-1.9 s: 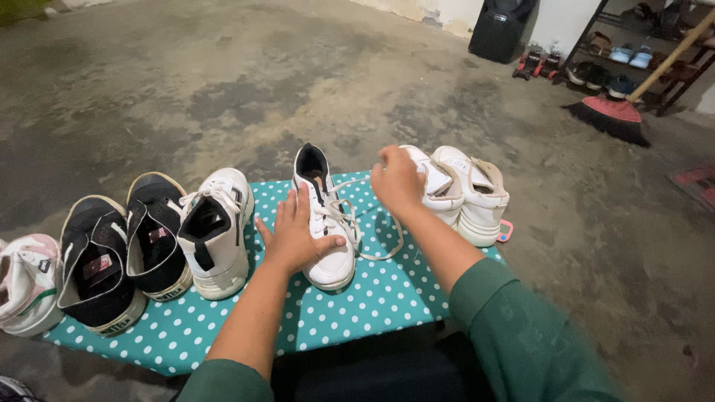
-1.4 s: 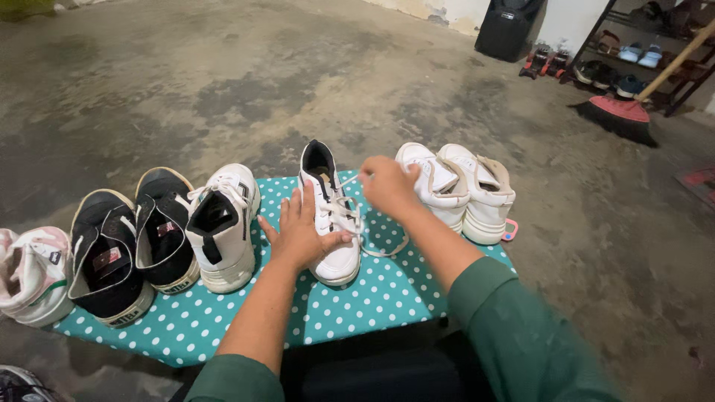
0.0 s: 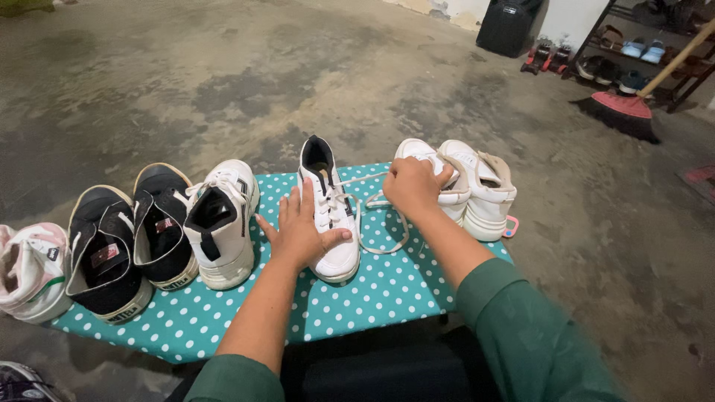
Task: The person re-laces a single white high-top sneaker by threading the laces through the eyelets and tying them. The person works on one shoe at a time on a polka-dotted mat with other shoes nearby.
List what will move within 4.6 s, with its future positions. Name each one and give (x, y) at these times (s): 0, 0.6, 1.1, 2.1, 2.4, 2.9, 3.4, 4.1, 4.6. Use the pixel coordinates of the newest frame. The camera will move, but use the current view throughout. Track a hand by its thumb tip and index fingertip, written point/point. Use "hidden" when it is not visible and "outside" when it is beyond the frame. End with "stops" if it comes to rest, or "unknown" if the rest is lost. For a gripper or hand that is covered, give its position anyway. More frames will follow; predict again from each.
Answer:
left hand: (353, 240)/(305, 181) (334, 207)/(314, 185) (321, 199)/(317, 197) (326, 199)/(322, 200) (328, 196)/(324, 198) (329, 195)/(327, 198) (327, 196)/(328, 194) (318, 192)/(315, 176) (319, 195)/(319, 168)
right hand: (392, 176)/(391, 176) (345, 186)/(344, 179) (344, 189)/(344, 187) (345, 183)/(350, 183) (345, 190)/(350, 188) (347, 196)/(332, 183) (344, 187)/(341, 189) (348, 183)/(347, 184) (371, 193)/(367, 185)

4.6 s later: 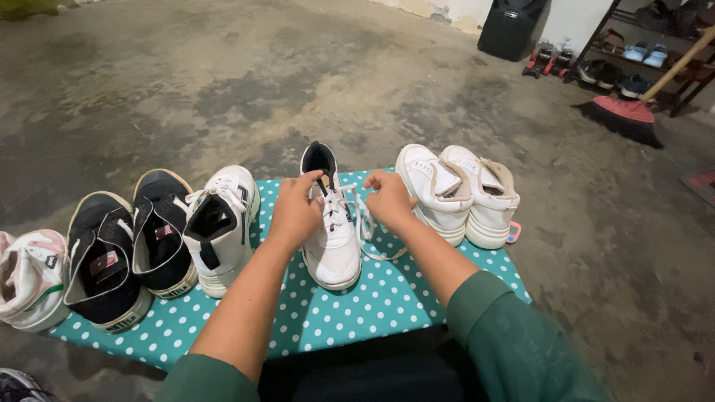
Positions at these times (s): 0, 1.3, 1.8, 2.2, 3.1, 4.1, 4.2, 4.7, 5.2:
white shoelace: (346, 207) (343, 208) (338, 200) (338, 207) (332, 217) (326, 223) stops
left hand: (319, 201)/(320, 173) (336, 198)/(327, 171) (292, 191)/(292, 190) (327, 195)/(330, 195) (315, 197)/(324, 182) (308, 198)/(307, 188) (307, 199)/(307, 189) (310, 196)/(308, 186) (313, 198)/(305, 187)
right hand: (372, 198)/(368, 189) (341, 187)/(343, 193) (364, 185)/(360, 181) (345, 190)/(338, 183) (344, 185)/(339, 177) (328, 189)/(324, 187) (328, 189)/(324, 188) (326, 195)/(323, 192) (327, 199)/(325, 193)

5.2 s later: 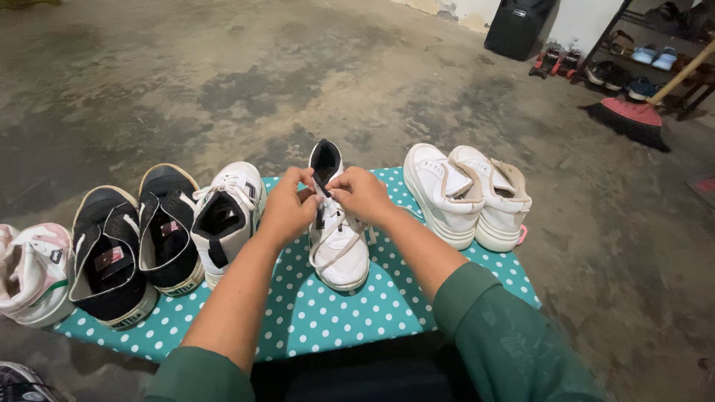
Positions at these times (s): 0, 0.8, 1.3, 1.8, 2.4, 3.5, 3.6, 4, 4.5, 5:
white shoelace: (333, 221) (326, 220) (330, 217) (327, 207) (329, 209) (344, 202) (343, 204) (348, 203) (341, 200) (341, 199)
left hand: (318, 195)/(310, 184) (293, 190)/(287, 184) (317, 199)/(314, 194) (281, 194)/(275, 190) (310, 198)/(304, 196) (310, 204)/(315, 210) (305, 209)/(311, 214) (329, 202)/(318, 187) (319, 211)/(314, 217) (317, 221)/(315, 222)
right hand: (331, 196)/(330, 190) (331, 215)/(332, 191) (331, 209)/(331, 185) (334, 232)/(330, 184) (329, 229)/(329, 185) (332, 228)/(353, 181) (332, 224)/(353, 181) (337, 221)/(354, 183) stops

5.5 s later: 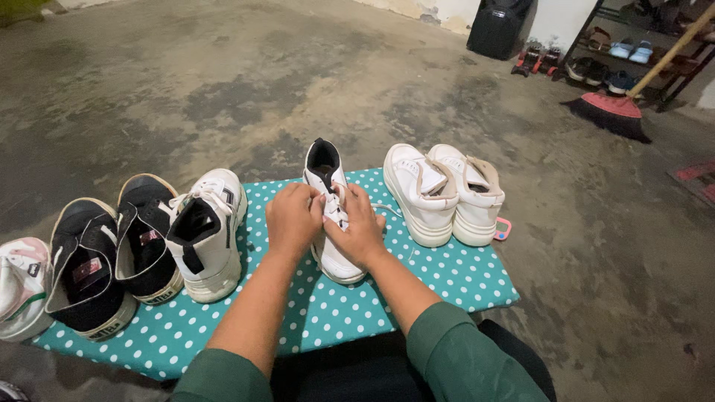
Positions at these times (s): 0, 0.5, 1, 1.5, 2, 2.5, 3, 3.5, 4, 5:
left hand: (323, 198)/(316, 197) (294, 212)/(290, 215) (313, 196)/(306, 192) (316, 196)/(312, 193) (313, 195)/(310, 194) (307, 194)/(307, 190) (317, 193)/(314, 200) (313, 189)/(310, 187) (309, 186)/(310, 188) (304, 155)/(310, 157)
right hand: (326, 223)/(338, 185) (323, 225)/(339, 185) (341, 201)/(345, 186) (340, 189)/(341, 186) (347, 182)/(342, 181) (333, 193)/(334, 194) (333, 191)/(334, 192) (341, 189)/(335, 187) (334, 199)/(340, 174) (314, 185)/(316, 153)

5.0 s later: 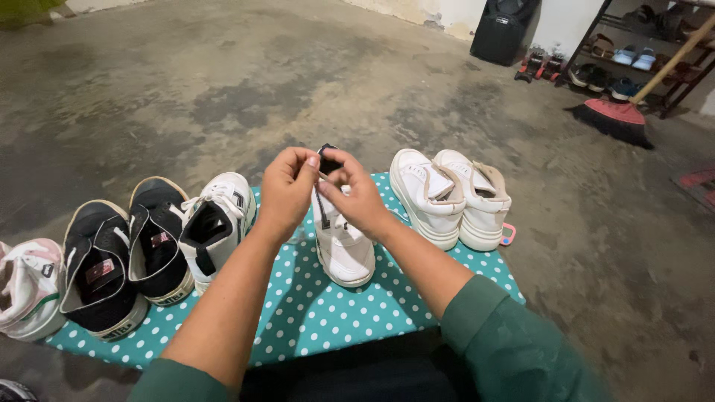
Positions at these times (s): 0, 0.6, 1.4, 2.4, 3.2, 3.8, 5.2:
white shoelace: (325, 204) (339, 199) (316, 213) (342, 210) (341, 209) (343, 210) (349, 210)
left hand: (313, 158)/(318, 160) (314, 178)/(320, 176) (290, 169)/(286, 158) (333, 181)/(334, 184) (319, 178)/(321, 165) (335, 222)/(311, 179) (348, 212)/(308, 179)
right hand: (322, 188)/(324, 156) (357, 191)/(354, 160) (328, 227)/(333, 227) (349, 185)/(342, 172) (358, 181)/(356, 175) (358, 182)/(356, 180) (352, 184)/(351, 177)

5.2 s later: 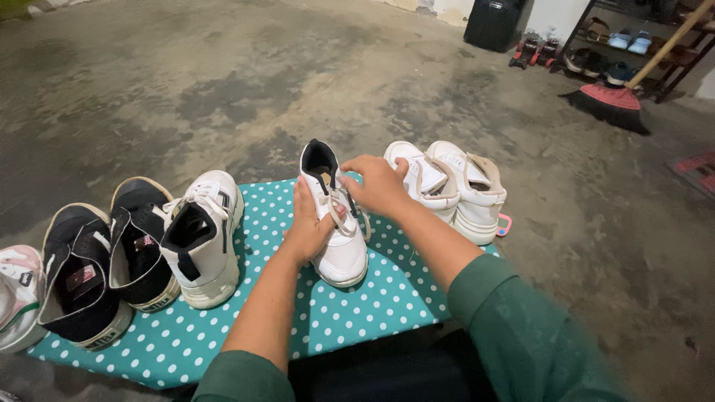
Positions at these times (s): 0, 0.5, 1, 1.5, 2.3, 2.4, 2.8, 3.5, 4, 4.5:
white shoelace: (343, 208) (349, 197) (349, 191) (337, 197) (335, 197) (335, 197) (338, 201) stops
left hand: (342, 209)/(299, 177) (338, 213)/(297, 183) (341, 210)/(298, 180) (342, 211)/(299, 181) (343, 212)/(298, 182) (343, 214)/(299, 183) (326, 190)/(315, 186) (322, 186)/(323, 180) (326, 184)/(327, 179) (328, 184)/(327, 180)
right hand: (344, 181)/(343, 174) (384, 172)/(389, 171) (417, 161)/(413, 151) (347, 183)/(350, 182) (342, 184)/(342, 181) (341, 182)/(341, 178) (343, 182)/(344, 178) (352, 187)/(349, 184) (348, 191)/(347, 184) (344, 182)/(347, 182)

